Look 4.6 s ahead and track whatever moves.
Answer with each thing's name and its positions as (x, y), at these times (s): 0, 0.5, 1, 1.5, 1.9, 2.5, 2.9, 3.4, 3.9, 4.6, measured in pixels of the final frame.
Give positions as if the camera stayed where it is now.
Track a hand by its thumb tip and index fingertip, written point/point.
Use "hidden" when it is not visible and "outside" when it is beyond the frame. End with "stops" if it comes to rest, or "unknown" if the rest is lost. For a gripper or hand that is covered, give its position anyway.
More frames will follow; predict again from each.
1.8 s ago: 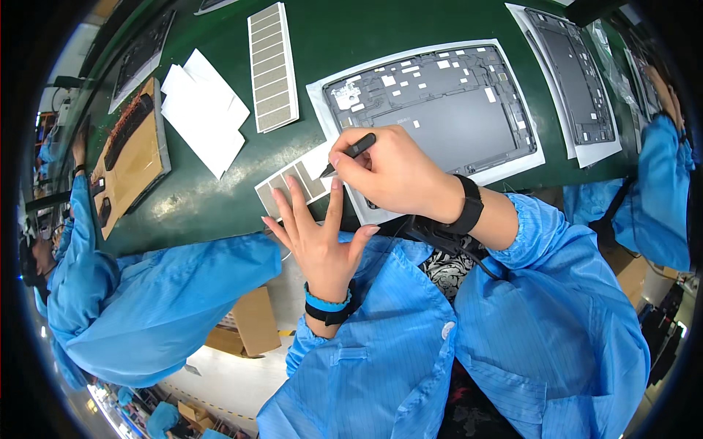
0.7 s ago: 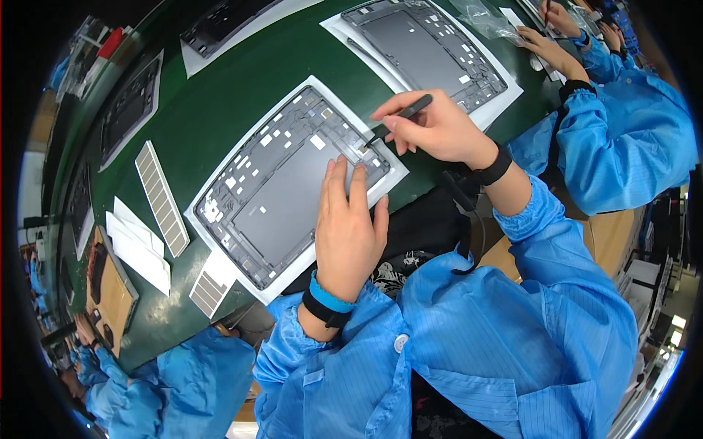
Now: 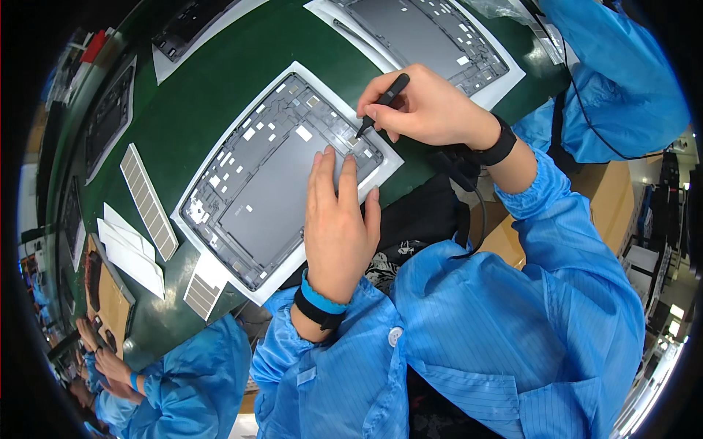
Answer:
black tweezers: (382, 104) (366, 127) (352, 150) (339, 88) (304, 71) (235, 2) (263, 30) (353, 134) (292, 226) (238, 253)
gray tablet housing on white sheet: (283, 181) (283, 181) (260, 181) (259, 111) (239, 110) (199, 31) (217, 1) (125, 99) stops
gray tablet housing on white sheet: (198, 24) (198, 24) (198, 24) (198, 24) (177, 31) (94, 156) (218, 215) (273, 160) (282, 162) (282, 162)
partly used strip of gray stickers: (207, 285) (207, 285) (207, 285) (207, 285) (207, 285) (207, 285) (207, 285) (207, 285) (211, 274) (215, 265)
left hand: (367, 189)/(347, 156) (372, 191)/(331, 158) (195, 232)/(193, 242) (147, 74)/(142, 87) (131, 76)/(130, 82) (61, 265)/(71, 260) (159, 302)/(169, 289) (215, 229)/(224, 216) (262, 277)/(229, 262) (291, 284)/(242, 257)
right hand: (370, 113)/(364, 116) (395, 133)/(376, 114) (372, 189)/(356, 169) (341, 156)/(331, 107) (310, 121)/(307, 92) (235, 23)/(237, 20) outside (351, 192)/(326, 125) (300, 257)/(262, 220) (225, 260)/(233, 256)

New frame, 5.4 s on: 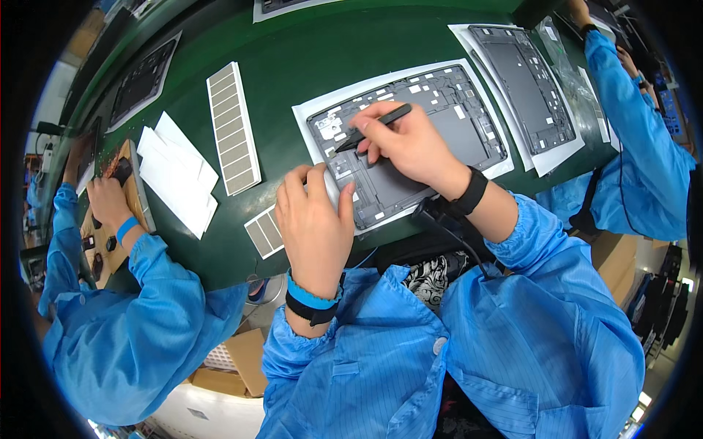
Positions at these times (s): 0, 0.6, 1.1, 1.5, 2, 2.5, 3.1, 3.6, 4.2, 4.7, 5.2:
black tweezers: (373, 127) (371, 134) (370, 157) (314, 187) (404, 183) (399, 185) (366, 179) (316, 192) (520, 121) (518, 128) (518, 117)
partly used strip of gray stickers: (269, 229) (269, 229) (293, 213) (287, 220) (290, 218) (290, 218) (294, 214) (288, 221) (270, 225) stops
left hand: (344, 185)/(323, 168) (348, 189)/(323, 164) (346, 241)/(307, 205) (349, 245)/(309, 216) (356, 240)/(334, 210) (366, 234)/(344, 201) (365, 247)/(324, 215) (358, 248)/(320, 216) (456, 204)/(446, 164) (482, 188)/(475, 149) (493, 180)/(484, 141)
right hand: (361, 121)/(354, 125) (356, 130)/(354, 137) (354, 148)/(355, 161) (302, 196)/(299, 191) (390, 182)/(379, 175) (385, 185)/(377, 184) (352, 176)/(348, 180) (304, 199)/(305, 196) (515, 118)/(506, 119) (512, 129)/(505, 131) (503, 123)/(503, 129)

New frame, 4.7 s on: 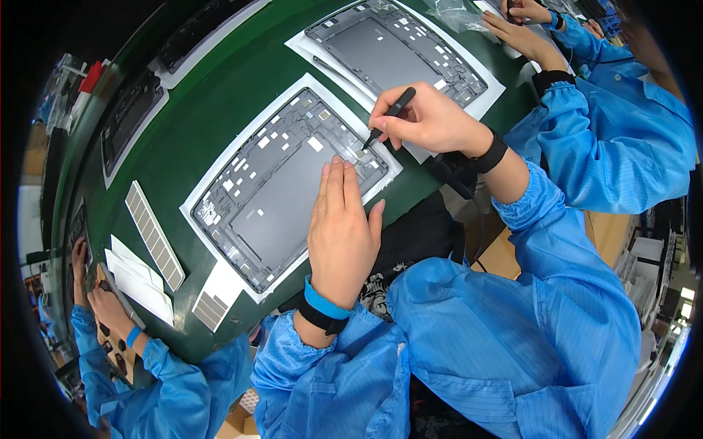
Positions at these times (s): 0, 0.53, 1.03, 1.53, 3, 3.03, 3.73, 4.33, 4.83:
black tweezers: (389, 117) (387, 103) (351, 165) (307, 104) hidden hidden hidden (351, 136) (365, 147)
gray tablet housing on white sheet: (288, 187) (288, 187) (280, 182) (244, 116) (206, 52) (211, 49) (157, 102) stops
gray tablet housing on white sheet: (203, 30) (203, 30) (203, 30) (203, 30) hidden hidden (267, 185) (275, 188) (283, 180)
partly used strip of gray stickers: (218, 295) (218, 295) (218, 295) (218, 295) (218, 295) (218, 295) (218, 295) (218, 295) (230, 284)
left hand: (375, 201)/(348, 165) (390, 184)/(357, 149) (223, 247)/(210, 256) (170, 145)/(172, 154) (97, 42)/(102, 32) (93, 40)/(99, 27) (309, 206)/(311, 209) (261, 270)/(220, 263) (243, 298)/(218, 282)
right hand: (377, 124)/(375, 128) (367, 121)/(377, 125) (375, 211)/(352, 185) (324, 144)/(311, 115) (253, 51)/(247, 47) (258, 47)/(252, 42) (339, 115)/(327, 85) (355, 171)/(326, 123) (378, 181)/(340, 142)

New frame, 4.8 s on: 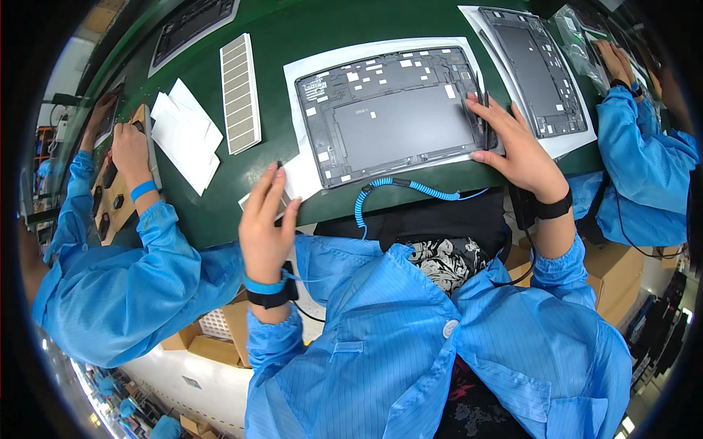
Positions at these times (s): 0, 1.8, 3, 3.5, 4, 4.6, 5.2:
black tweezers: (485, 121) (342, 110) (328, 137) (328, 130) (379, 148) (377, 148) (311, 165)
left hand: (295, 201)/(282, 170) (287, 187)/(267, 167) (341, 210)/(300, 171) (343, 208)/(305, 173) (345, 205)/(328, 177) (362, 197)/(332, 164) (350, 212)/(309, 185)
right hand: (480, 154)/(469, 105) (324, 107)/(315, 106) (313, 136)/(318, 140) (315, 130)/(307, 129) (363, 146)/(355, 142) (360, 147)/(357, 148) (298, 172)/(301, 172)

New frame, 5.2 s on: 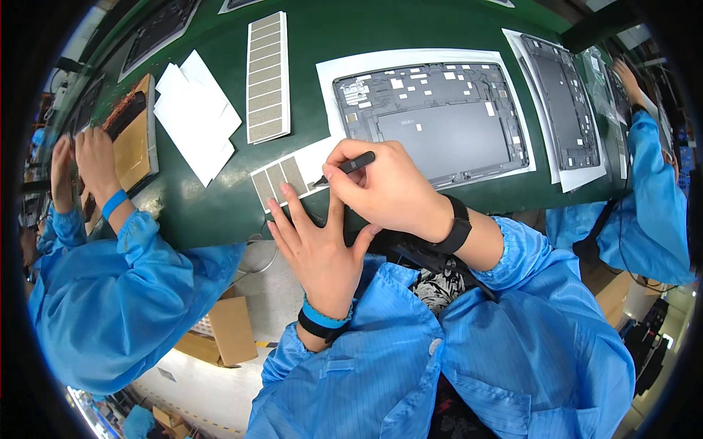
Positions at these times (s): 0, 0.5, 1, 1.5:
black tweezers: (345, 168) (536, 133) (544, 134) (542, 134)
left hand: (373, 222)/(332, 188) (441, 193)/(421, 163) (500, 186)/(502, 146) (509, 184)/(509, 140)
right hand: (330, 173)/(331, 174) (534, 120)/(521, 117) (536, 129)/(528, 129) (535, 130)/(530, 129)

